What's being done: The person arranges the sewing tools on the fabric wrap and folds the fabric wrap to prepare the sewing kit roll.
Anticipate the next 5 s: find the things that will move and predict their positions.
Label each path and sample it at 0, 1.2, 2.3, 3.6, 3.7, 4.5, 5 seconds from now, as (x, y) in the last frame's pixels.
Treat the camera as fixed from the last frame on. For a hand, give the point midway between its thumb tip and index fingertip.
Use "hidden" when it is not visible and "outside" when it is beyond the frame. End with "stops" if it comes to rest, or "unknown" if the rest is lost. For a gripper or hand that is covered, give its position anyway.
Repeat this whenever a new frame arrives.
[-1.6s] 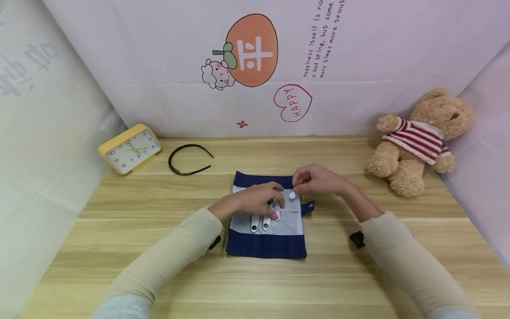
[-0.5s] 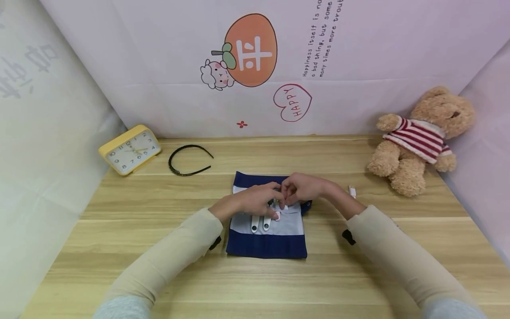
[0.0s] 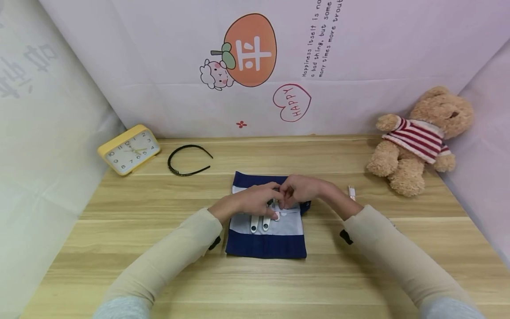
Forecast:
pink and white needle case: (351, 193) (351, 193) (351, 193) (353, 195) (351, 195) (332, 191) (311, 190)
right hand: (288, 206) (288, 203) (329, 184) (350, 190) (348, 188) (330, 180) (314, 179)

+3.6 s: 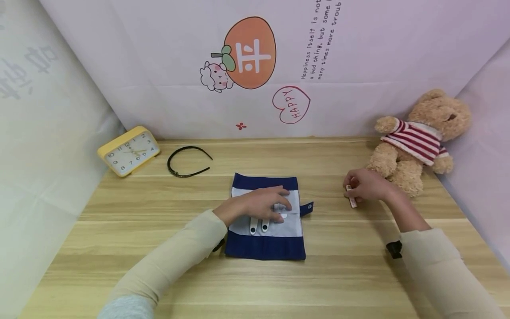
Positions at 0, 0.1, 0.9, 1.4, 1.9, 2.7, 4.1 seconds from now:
pink and white needle case: (351, 197) (350, 197) (331, 192) (310, 191) (294, 194) (292, 209) (291, 207)
left hand: (292, 216) (292, 216) (293, 217) (293, 216) (292, 214) (291, 215) (251, 171)
right hand: (349, 191) (347, 190) (329, 181) (313, 180) (301, 185) (294, 199) (318, 208)

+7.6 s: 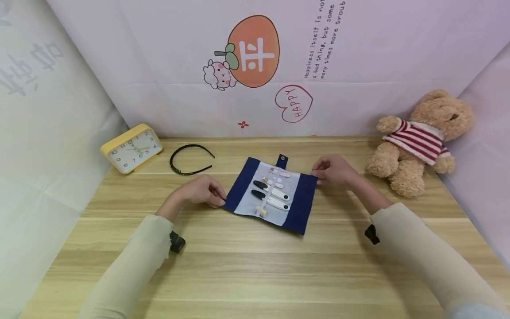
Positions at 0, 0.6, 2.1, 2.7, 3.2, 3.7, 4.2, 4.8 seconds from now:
left hand: (229, 202) (231, 210) (255, 214) (257, 220) (256, 220) (254, 202) (257, 200) (262, 203)
right hand: (318, 174) (316, 173) (302, 187) (296, 214) (296, 215) (298, 201) (295, 197) (293, 194)

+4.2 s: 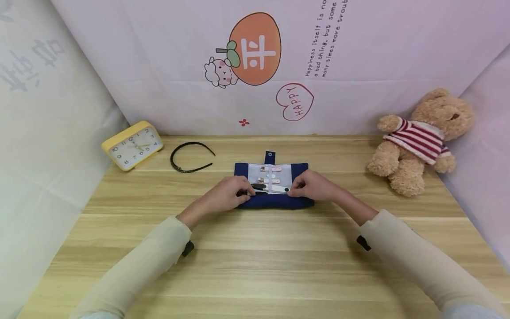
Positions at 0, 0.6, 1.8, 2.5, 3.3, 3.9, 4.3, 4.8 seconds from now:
navy and gray fabric wrap: (273, 187) (272, 186) (271, 180) (271, 178) (270, 175) stops
left hand: (258, 198) (262, 201) (268, 188) (271, 183) (270, 175) stops
right hand: (295, 195) (293, 192) (284, 185) (279, 182) (277, 174) (278, 159) (279, 151) (278, 152)

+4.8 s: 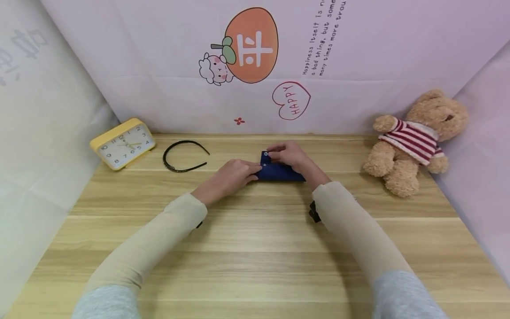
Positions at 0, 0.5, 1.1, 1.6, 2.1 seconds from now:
right hand: (274, 151) (271, 155) (271, 162) (269, 167) unknown

